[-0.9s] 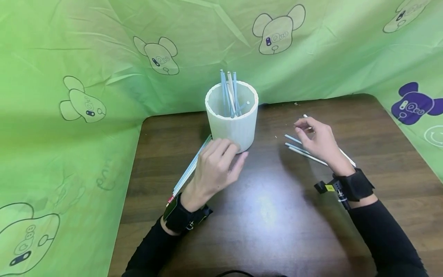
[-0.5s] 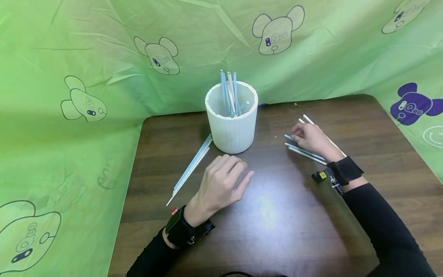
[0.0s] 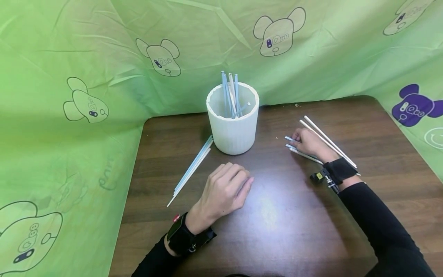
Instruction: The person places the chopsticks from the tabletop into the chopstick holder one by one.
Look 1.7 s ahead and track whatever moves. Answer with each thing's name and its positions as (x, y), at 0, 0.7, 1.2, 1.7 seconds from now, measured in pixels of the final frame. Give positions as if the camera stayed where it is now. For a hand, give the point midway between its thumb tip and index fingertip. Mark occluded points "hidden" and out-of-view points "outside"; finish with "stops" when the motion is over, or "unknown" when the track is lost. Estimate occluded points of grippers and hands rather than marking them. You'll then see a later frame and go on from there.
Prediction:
blue chopstick: (292, 140) (307, 113) (340, 75) (297, 50)
left hand: (251, 181) (257, 190) (256, 190) (255, 192)
right hand: (296, 142) (309, 113) (354, 39) outside

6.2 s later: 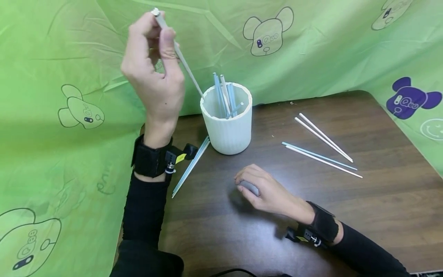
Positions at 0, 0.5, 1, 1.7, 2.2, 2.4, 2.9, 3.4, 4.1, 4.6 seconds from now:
white chopstick: (180, 55) (215, 86) (221, 98) (217, 97) stops
blue chopstick: (320, 156) (320, 156) (320, 156) (320, 156) (320, 156) (320, 156) (287, 144) (290, 138) (316, 71) hidden
left hand: (165, 17) (211, 56) (221, 83) (218, 89) (241, 147) (248, 174) (257, 194) (259, 198) unknown
right hand: (238, 189) (242, 189) (246, 186) (250, 180) (284, 146) (297, 144) (299, 147) (303, 141) (334, 71) unknown

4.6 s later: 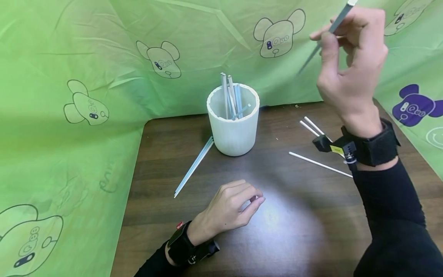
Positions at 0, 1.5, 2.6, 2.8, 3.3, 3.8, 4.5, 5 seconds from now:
white chopstick: (194, 168) (194, 168) (194, 168) (194, 168) (194, 168) (214, 142) (185, 144) (180, 84)
left hand: (264, 203) (265, 203) (215, 159) (208, 155) (206, 153) (208, 147) (183, 115) (162, 42)

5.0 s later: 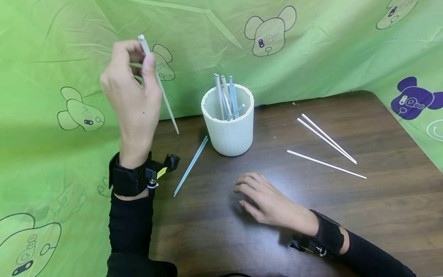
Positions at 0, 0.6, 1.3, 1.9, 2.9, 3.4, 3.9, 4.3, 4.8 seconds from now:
white chopstick: (161, 88) (201, 65) (219, 95) (220, 98) hidden hidden hidden hidden hidden
white chopstick: (327, 165) (327, 165) (327, 165) (327, 165) (327, 165) (320, 162) (334, 156) (338, 129) (296, 93)
left hand: (147, 46) (191, 21) (217, 77) (214, 86) (235, 162) (245, 179) (246, 181) (242, 182) (241, 184)
right hand: (239, 201) (243, 200) (245, 200) (249, 192) (293, 150) (296, 155) (302, 134) (320, 100) unknown

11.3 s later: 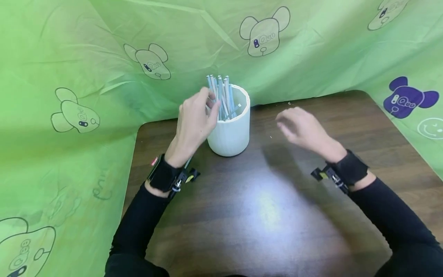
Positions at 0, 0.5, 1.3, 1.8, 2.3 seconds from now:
white chopstick: (320, 134) (320, 134) (300, 112) (312, 57) (281, 27)
left hand: (217, 100) (237, 163) (248, 189) stops
right hand: (281, 123) (306, 110) (310, 112) (324, 49) outside

